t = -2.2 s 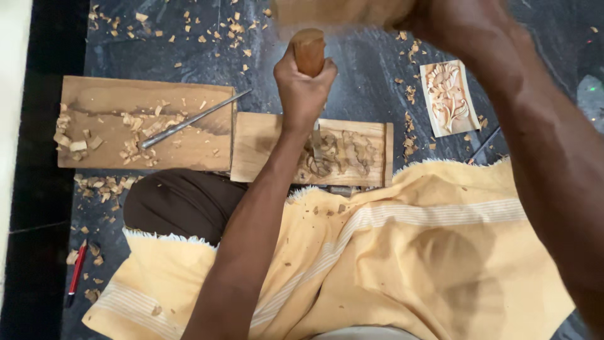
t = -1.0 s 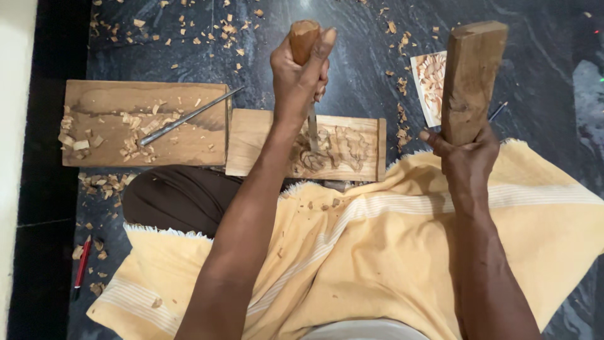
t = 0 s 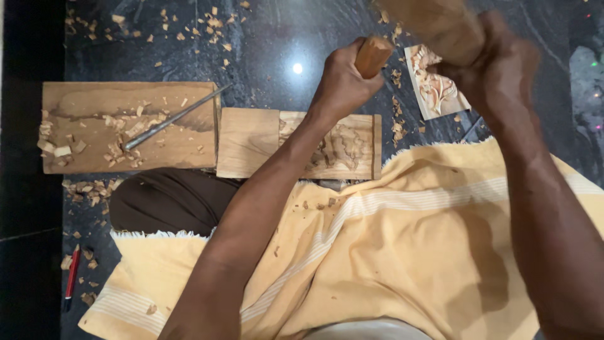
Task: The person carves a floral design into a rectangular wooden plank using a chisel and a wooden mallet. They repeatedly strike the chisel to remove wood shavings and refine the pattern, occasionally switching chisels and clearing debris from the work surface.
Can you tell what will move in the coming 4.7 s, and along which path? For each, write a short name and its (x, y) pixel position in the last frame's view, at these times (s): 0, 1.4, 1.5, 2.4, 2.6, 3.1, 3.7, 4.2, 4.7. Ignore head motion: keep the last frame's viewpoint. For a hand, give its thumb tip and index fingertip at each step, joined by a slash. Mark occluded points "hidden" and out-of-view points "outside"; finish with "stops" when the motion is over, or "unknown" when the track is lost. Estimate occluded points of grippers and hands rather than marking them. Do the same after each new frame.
wooden block mallet: (436, 26) (555, 72) (544, 78) (515, 82) (520, 82) (530, 83) (529, 82) (408, 149) (465, 109)
large chisel with thick wooden handle: (357, 80) (380, 108) (392, 118) (286, 100) (293, 112) (298, 110) (290, 111) (317, 151) (266, 112)
left hand: (381, 71)/(383, 47) (405, 110)/(416, 70) (407, 128)/(422, 95) (309, 75)/(301, 48) (321, 91)/(315, 84) (325, 89)/(324, 80) (315, 89)/(314, 93) (353, 138)/(350, 125) (289, 83)/(277, 77)
right hand: (432, 64)/(466, 25) (472, 113)/(506, 107) (490, 114)/(501, 107) (452, 127)/(490, 110) (452, 129)/(489, 113) (457, 129)/(495, 108) (456, 129)/(497, 106) (438, 142)/(458, 132) (446, 135)/(484, 130)

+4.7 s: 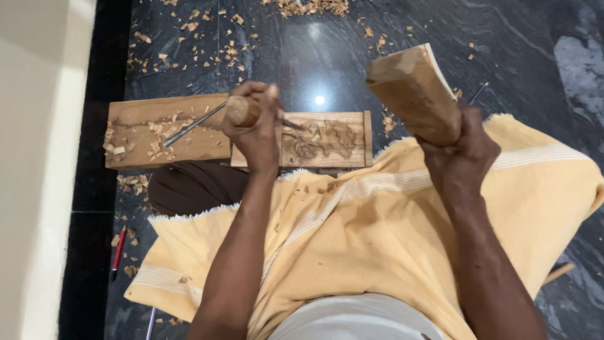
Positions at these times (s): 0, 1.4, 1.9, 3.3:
wooden block mallet: (423, 99) (427, 97) (383, 127) (379, 129)
large chisel with thick wooden handle: (260, 115) (246, 79) (250, 91) (257, 107)
left hand: (275, 92)/(266, 88) (249, 54)/(228, 41) (244, 58)/(246, 59) (250, 71)/(257, 85)
right hand: (413, 124)/(441, 114) (399, 138)/(414, 133) (371, 155)/(378, 155) (370, 157)/(378, 155)

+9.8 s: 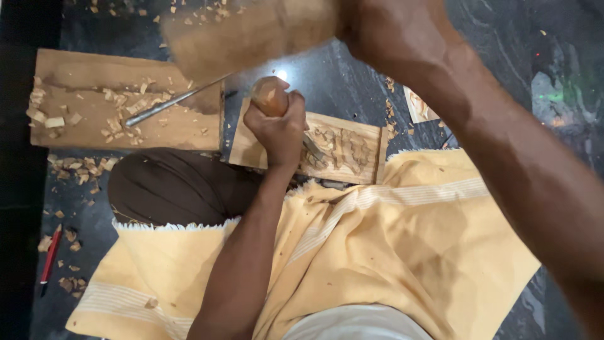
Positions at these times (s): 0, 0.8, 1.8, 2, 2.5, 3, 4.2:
wooden block mallet: (264, 33) (436, 133) (456, 52) (447, 31) (419, 37) (388, 112) (431, 85)
large chisel with thick wooden handle: (288, 121) (338, 77) (345, 92) (345, 91) (346, 93) (275, 55) (91, 241)
left hand: (295, 92)/(286, 85) (373, 33)/(360, 33) (372, 72)/(366, 72) (372, 74)/(365, 73) (378, 82)/(373, 76) (307, 54)/(304, 22) (233, 163)/(233, 150)
right hand: (346, 25)/(342, 8) (412, 155)/(414, 161) (425, 100)/(452, 73) (422, 64)/(452, 28) (426, 77)/(449, 41) (375, 149)/(394, 142) (396, 122)/(408, 119)

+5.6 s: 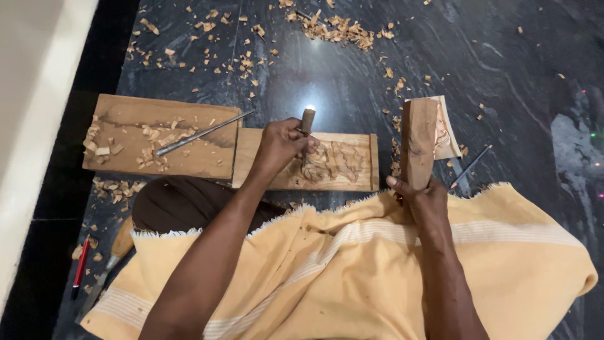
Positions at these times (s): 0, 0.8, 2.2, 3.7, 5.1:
wooden block mallet: (419, 146) (402, 150) (304, 60) (367, 47) (344, 95)
left hand: (310, 143)/(311, 136) (306, 149)/(306, 136) (305, 153)/(304, 143) (310, 144)/(308, 134) (318, 153)/(322, 138)
right hand: (390, 182)/(402, 183) (377, 183)/(390, 181) (335, 95)/(336, 64) (369, 90)/(387, 57) (369, 110)/(373, 83)

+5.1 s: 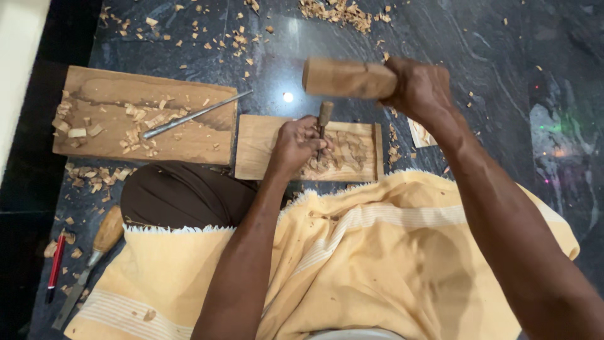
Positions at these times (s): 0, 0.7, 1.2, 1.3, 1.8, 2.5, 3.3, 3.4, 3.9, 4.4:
wooden block mallet: (354, 80) (373, 90) (424, 64) (420, 62) (380, 45) (350, 82) (387, 37) (383, 37) (361, 82) (360, 93)
small thin chisel with short handle: (322, 127) (332, 138) (322, 123) (323, 126) (323, 125) (325, 129) (326, 125) (326, 125) (331, 125) (333, 130)
right hand: (379, 98)/(385, 70) (389, 103)/(402, 84) (403, 108)/(428, 83) (399, 105)/(423, 79) (378, 95)/(402, 59) (378, 103)/(382, 77) (386, 88)/(411, 56) (384, 88)/(407, 58) (378, 111)/(388, 83) (381, 117)/(390, 87)

